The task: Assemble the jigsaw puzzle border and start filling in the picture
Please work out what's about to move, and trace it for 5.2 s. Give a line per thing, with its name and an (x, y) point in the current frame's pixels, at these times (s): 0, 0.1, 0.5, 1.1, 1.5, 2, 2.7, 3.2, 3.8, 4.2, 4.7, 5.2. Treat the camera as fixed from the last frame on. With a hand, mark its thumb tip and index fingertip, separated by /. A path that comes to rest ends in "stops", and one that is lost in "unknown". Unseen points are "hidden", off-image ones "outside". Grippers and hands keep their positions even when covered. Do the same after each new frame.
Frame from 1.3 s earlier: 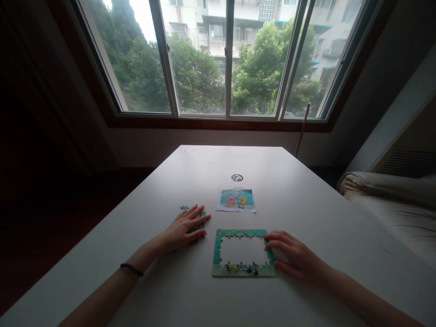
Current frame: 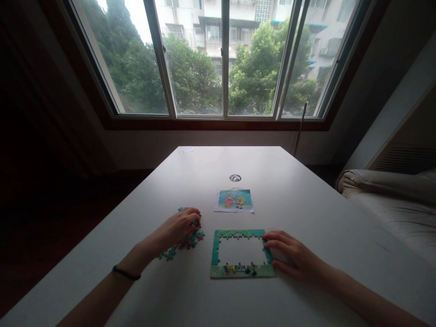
teal and pink puzzle piece: hidden hidden hidden hidden (192, 224) (220, 223) (232, 216) (235, 222) (237, 224) stops
left hand: (194, 226)/(200, 226) (195, 228)/(199, 227) (195, 227)/(197, 228) (193, 227)/(200, 222) (192, 227)/(193, 227) (220, 222)/(215, 222) (231, 216)/(230, 215) (233, 221)/(231, 220) (236, 224)/(233, 223) (235, 223)/(233, 221) (236, 224)/(233, 222) (236, 225)/(234, 224)
right hand: (276, 263)/(265, 250) (276, 263)/(265, 250) (275, 264)/(265, 249) (275, 264)/(265, 249) (275, 263)/(265, 250) (275, 264)/(265, 249) (245, 214)/(243, 216) (241, 222)/(242, 223) (241, 224)/(241, 225) stops

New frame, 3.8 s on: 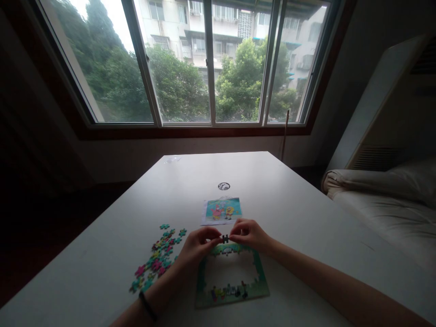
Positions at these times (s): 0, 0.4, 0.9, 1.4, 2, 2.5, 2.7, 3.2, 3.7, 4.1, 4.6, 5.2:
teal and pink puzzle piece: (225, 239) (226, 239) (226, 239) (226, 241) (226, 248) (228, 270) (227, 278) stops
left hand: (224, 239)/(221, 238) (223, 238)/(221, 235) (224, 239)/(221, 237) (224, 240)/(222, 239) (224, 247)/(223, 248) (230, 310)/(232, 313) (225, 309)/(231, 298) (224, 306)/(231, 299) (224, 309)/(231, 301) (220, 309)/(231, 300) (164, 247)/(167, 251) (156, 245)/(153, 245)
right hand: (229, 239)/(230, 239) (229, 239)/(231, 240) (229, 240)/(230, 240) (229, 241)/(231, 242) (228, 245)/(230, 244) (230, 268)/(232, 263) (230, 276)/(231, 270) (231, 280)/(232, 274) (232, 281)/(234, 272) (239, 221)/(243, 230) (239, 223)/(241, 232) (238, 223)/(240, 233)

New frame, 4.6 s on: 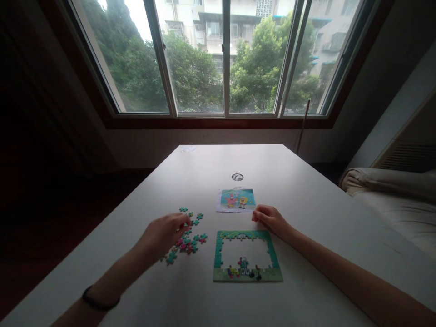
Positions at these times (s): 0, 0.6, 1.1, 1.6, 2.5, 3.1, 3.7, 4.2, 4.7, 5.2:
yellow and red puzzle piece: hidden (175, 225) (225, 227) (242, 237) (255, 256) (255, 262) stops
left hand: (185, 226)/(187, 230) (177, 224)/(174, 224) (225, 227)/(222, 233) (243, 236)/(242, 240) (255, 308)/(260, 286) (254, 302)/(257, 279) (254, 302)/(256, 281) (254, 301)/(259, 272) (173, 225)/(175, 228) (174, 232)/(181, 230)
right hand: (254, 212)/(255, 221) (253, 212)/(254, 221) (251, 218)/(251, 225) (247, 234)/(248, 235) (258, 254)/(259, 252) (261, 259)/(260, 259) (257, 251)/(258, 247) (255, 215)/(261, 222) stops

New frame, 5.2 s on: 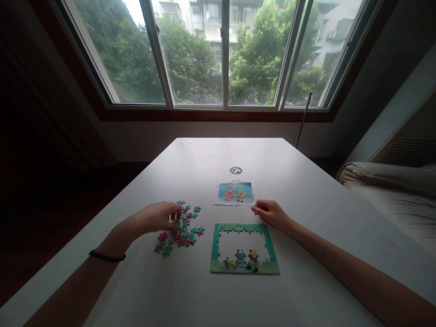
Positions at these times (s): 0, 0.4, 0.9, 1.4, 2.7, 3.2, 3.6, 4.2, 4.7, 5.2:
yellow and green puzzle piece: hidden hidden hidden (178, 227) (239, 232) (244, 235) (254, 248) (253, 248) (254, 249) (255, 241)
left hand: (171, 225)/(178, 223) (171, 224)/(176, 224) (170, 222)/(173, 225) (171, 228)/(179, 228) (237, 230)/(238, 236) (242, 256)/(241, 263) (243, 276)/(253, 261) (241, 275)/(252, 261) stops
right hand: (253, 209)/(258, 216) (253, 209)/(258, 216) (253, 209)/(258, 216) (253, 209)/(258, 216) (243, 233)/(244, 235) (247, 233)/(249, 233) (258, 245)/(260, 246) (251, 245)/(257, 242) (255, 249)/(255, 245) (253, 240)/(247, 244)

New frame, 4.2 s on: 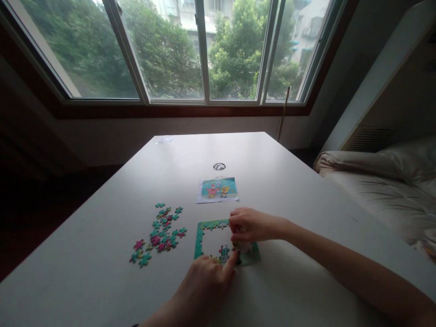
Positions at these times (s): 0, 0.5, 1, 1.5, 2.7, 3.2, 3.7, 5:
yellow and green puzzle piece: (236, 243) (236, 243) (237, 235) (235, 231) (233, 229) (228, 236) (230, 242) (231, 243)
right hand: (234, 240)/(239, 236) (237, 244)/(237, 239) (234, 235)/(229, 239) (237, 226)/(225, 235) (233, 228)/(229, 227) (230, 233)/(223, 235) (230, 236)/(223, 238) (231, 235)/(227, 239)

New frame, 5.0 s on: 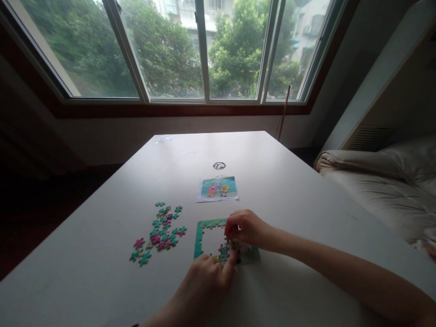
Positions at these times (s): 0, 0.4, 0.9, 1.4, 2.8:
yellow and green puzzle piece: (230, 243) (230, 242) (231, 242) (232, 239) (241, 237)
right hand: (230, 234)/(227, 238) (231, 234)/(227, 238) (231, 234)/(228, 237) (233, 232)/(229, 236) (244, 230)/(240, 236)

